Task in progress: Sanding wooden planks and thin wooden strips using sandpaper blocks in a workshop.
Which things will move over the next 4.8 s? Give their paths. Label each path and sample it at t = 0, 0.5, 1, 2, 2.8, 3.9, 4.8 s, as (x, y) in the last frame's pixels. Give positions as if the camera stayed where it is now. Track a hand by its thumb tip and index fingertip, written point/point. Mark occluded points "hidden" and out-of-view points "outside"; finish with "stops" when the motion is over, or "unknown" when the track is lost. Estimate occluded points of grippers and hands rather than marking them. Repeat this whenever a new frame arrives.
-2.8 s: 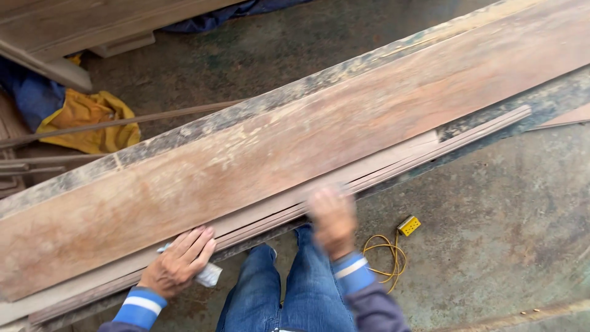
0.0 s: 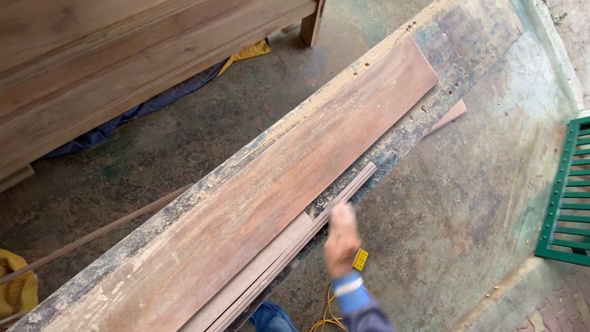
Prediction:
long grooved wooden strip: hidden hidden hidden outside outside (248, 326) (225, 321)
folded gray sandpaper piece: (339, 208) (305, 245) (234, 323) (247, 312) outside (330, 247) (292, 235)
right hand: (336, 214)/(336, 202) (307, 251)/(304, 238) (241, 331)/(231, 316) (255, 321)/(238, 310) outside (329, 261)/(330, 248) (281, 251)/(279, 236)

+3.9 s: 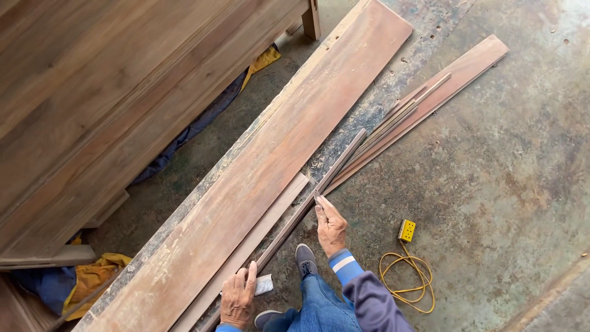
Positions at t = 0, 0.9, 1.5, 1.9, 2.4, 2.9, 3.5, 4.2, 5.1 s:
long grooved wooden strip: (260, 263) (240, 257) (247, 247) (247, 249) (254, 250) (250, 244) (246, 253) (247, 259) (243, 260)
folded gray sandpaper piece: (318, 196) (281, 189) (292, 152) (316, 104) (317, 98) (316, 101) (284, 160) (298, 141) (291, 157)
whitish sandpaper block: (261, 285) (250, 287) (247, 279) (251, 278) (250, 278) (249, 278) (253, 277) stops
left hand: (247, 285)/(252, 263) (242, 278)/(240, 260) (242, 272)/(241, 254) (245, 263)/(244, 254) (251, 262)/(247, 258) (245, 269)/(243, 254) (246, 270)/(246, 252) (252, 268)/(250, 252) (252, 266)/(249, 250)
right hand: (318, 207)/(319, 197) (276, 204)/(270, 191) (290, 163)/(284, 154) (309, 117)/(307, 113) (310, 105)/(310, 106) (307, 121)/(302, 116) (289, 161)/(277, 157) (300, 144)/(297, 138) (291, 156)/(291, 158)

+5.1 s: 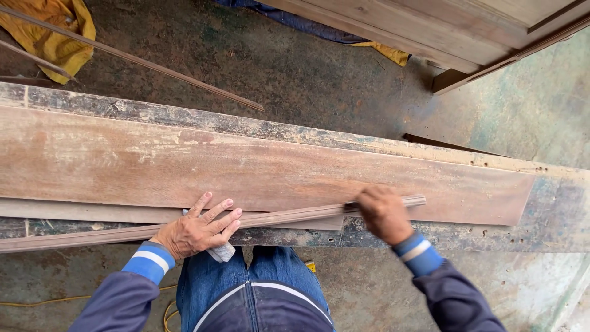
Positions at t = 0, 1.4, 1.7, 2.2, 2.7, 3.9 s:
long grooved wooden strip: (221, 224) (225, 222) (228, 222) (222, 223) (204, 228) (221, 225)
folded gray sandpaper piece: (355, 206) (347, 207) (404, 202) (380, 204) (337, 209) (342, 215)
right hand: (356, 204)/(353, 206) (361, 198)/(355, 200) (402, 197)/(400, 198) (387, 199)/(383, 200) (337, 207)/(336, 204) (368, 211)/(351, 207)

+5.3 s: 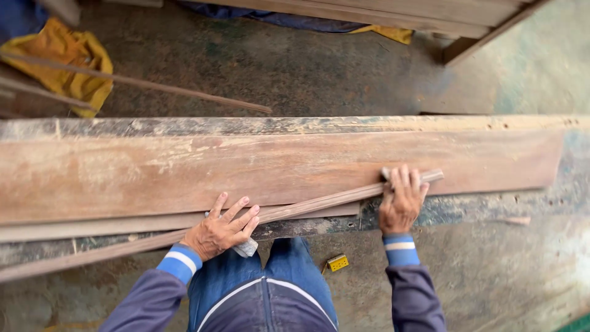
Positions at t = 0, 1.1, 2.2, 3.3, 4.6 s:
long grooved wooden strip: (235, 222) (244, 215) (245, 216) (249, 215) (212, 229)
folded gray sandpaper piece: (395, 175) (411, 170) (427, 170) (390, 172) (303, 199)
whitish sandpaper block: (242, 245) (241, 239) (237, 241) (238, 240) (200, 253)
left hand: (241, 232)/(255, 222) (237, 228)/(255, 217) (232, 228)/(255, 216) (233, 225)/(257, 215) (190, 243)/(198, 224)
right hand: (381, 184)/(378, 171) (394, 180)/(401, 167) (408, 176)/(423, 163) (387, 179)/(400, 166) (291, 206)/(299, 190)

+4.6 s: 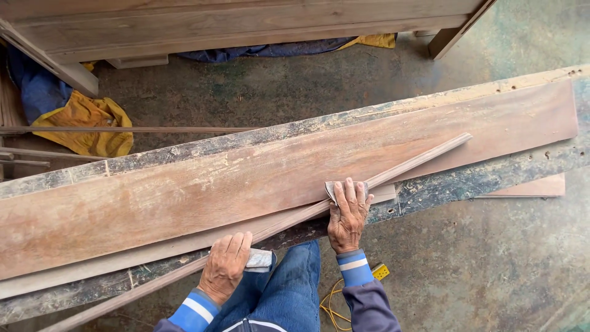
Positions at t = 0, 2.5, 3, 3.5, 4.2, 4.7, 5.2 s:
long grooved wooden strip: (263, 235) hidden hidden (287, 189) (284, 184) (279, 182) (291, 183)
folded gray sandpaper piece: (343, 191) (493, 100) (497, 110) (445, 121) (301, 178) (308, 175) (391, 145)
whitish sandpaper block: (255, 260) hidden hidden hidden (264, 209) (265, 205) (270, 209)
right hand: (333, 200)/(338, 184) (481, 109)/(486, 100) (486, 112)/(496, 106) (433, 128)/(445, 111) (321, 186)/(313, 164) (329, 178)/(321, 156) (395, 153)/(398, 135)

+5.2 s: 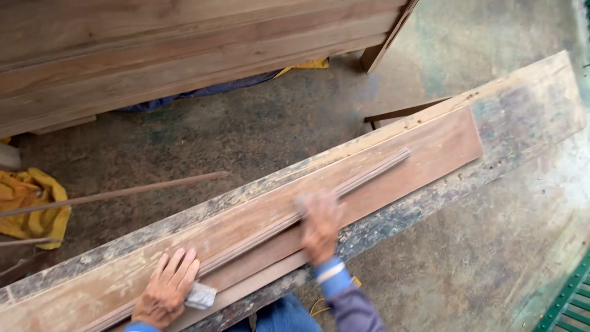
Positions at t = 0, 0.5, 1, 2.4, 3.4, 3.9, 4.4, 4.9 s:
long grooved wooden strip: (219, 260) (218, 262) (217, 260) (224, 248) (208, 263) (229, 254) (216, 261) (174, 286)
folded gray sandpaper piece: (311, 203) (346, 181) (346, 183) (386, 163) (347, 182) (401, 146) (333, 196) (230, 252)
whitish sandpaper block: (198, 296) (195, 294) (192, 290) (193, 285) (206, 285) (204, 285) (206, 286) (185, 301)
left hand: (185, 286)/(197, 258) (181, 286)/(192, 263) (179, 284)/(187, 262) (178, 290)/(190, 257) (193, 283)/(197, 256) (188, 284)/(197, 253) (192, 285)/(198, 255) (172, 293)/(176, 270)
right hand: (316, 210)/(315, 193) (345, 192)/(350, 173) (341, 194)/(345, 176) (371, 175)/(371, 164) (340, 196)/(337, 181) (391, 157)/(391, 148) (339, 206)/(329, 191) (242, 262)/(221, 251)

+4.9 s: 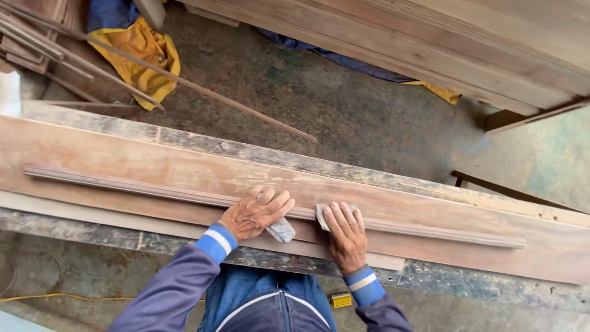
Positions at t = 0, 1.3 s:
long grooved wooden strip: (277, 210) (253, 211)
whitish sandpaper block: (279, 229) (213, 219)
left hand: (269, 214)/(289, 200) (204, 207)/(218, 195)
right hand: (334, 229)/(327, 210) (316, 227)/(325, 208)

